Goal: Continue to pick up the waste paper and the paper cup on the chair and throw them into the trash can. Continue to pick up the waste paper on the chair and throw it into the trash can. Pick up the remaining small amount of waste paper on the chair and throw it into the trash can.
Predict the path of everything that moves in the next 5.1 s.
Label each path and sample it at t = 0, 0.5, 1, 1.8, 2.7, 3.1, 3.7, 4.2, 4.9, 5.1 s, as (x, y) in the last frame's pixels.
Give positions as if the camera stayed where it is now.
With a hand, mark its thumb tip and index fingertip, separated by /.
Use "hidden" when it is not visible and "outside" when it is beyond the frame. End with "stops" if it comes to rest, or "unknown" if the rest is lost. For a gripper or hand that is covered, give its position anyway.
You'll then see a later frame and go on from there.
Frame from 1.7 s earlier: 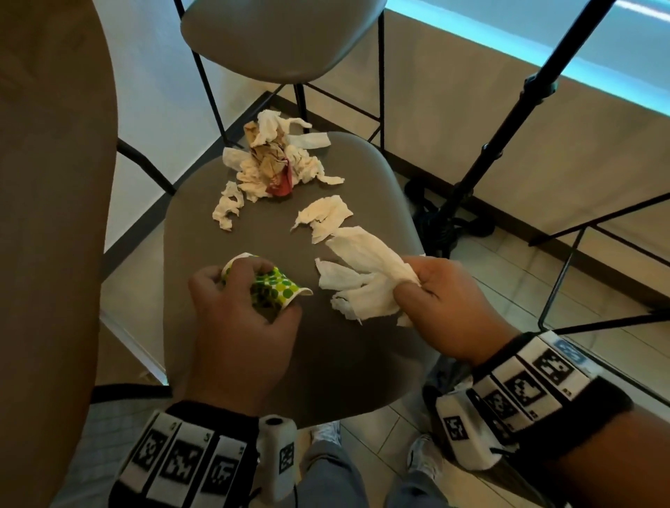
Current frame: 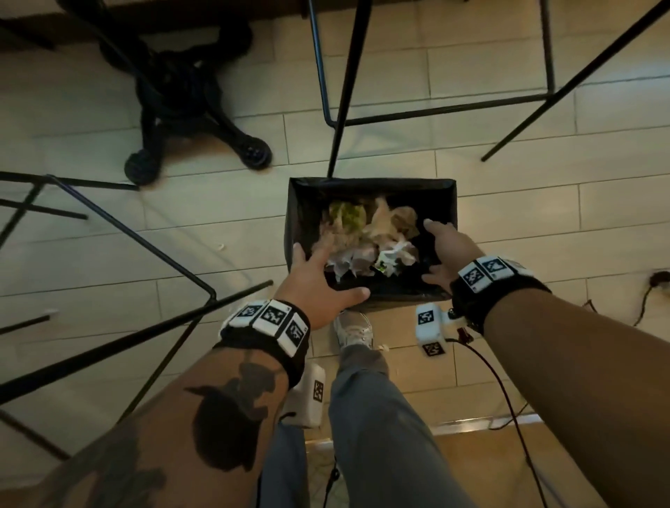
crumpled brown and red paper wad: outside outside outside outside hidden (98, 139) (356, 234) stops
crumpled white tissue bunch: outside outside outside outside hidden (209, 146) (393, 252) (398, 247) stops
left hand: (368, 292)/(333, 233) outside/(4, 337) unknown
right hand: (422, 221)/(436, 223) (335, 283)/(313, 284) unknown

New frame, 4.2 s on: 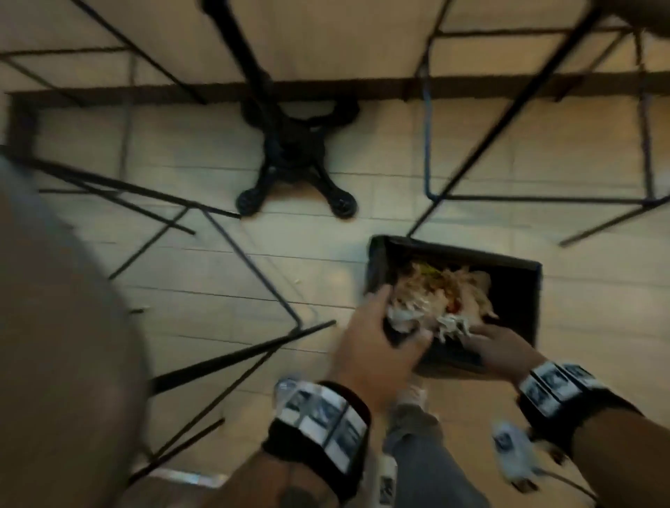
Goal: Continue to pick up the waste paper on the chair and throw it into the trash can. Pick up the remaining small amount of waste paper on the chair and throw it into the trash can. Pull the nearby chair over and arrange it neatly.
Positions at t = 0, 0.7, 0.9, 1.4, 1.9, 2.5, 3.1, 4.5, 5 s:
torn white tissue piece: outside outside outside outside outside (521, 316) hidden hidden hidden
small white paper scrap: hidden hidden hidden outside outside (413, 317) hidden hidden hidden
small white paper scrap: hidden outside outside outside outside (521, 311) hidden hidden hidden
left hand: (433, 331)/(395, 283) outside outside outside outside (424, 323)/(426, 314) (432, 358)/(398, 300) outside unknown
right hand: (462, 340)/(467, 330) outside outside outside outside (501, 330)/(511, 340) (490, 344)/(496, 340) unknown

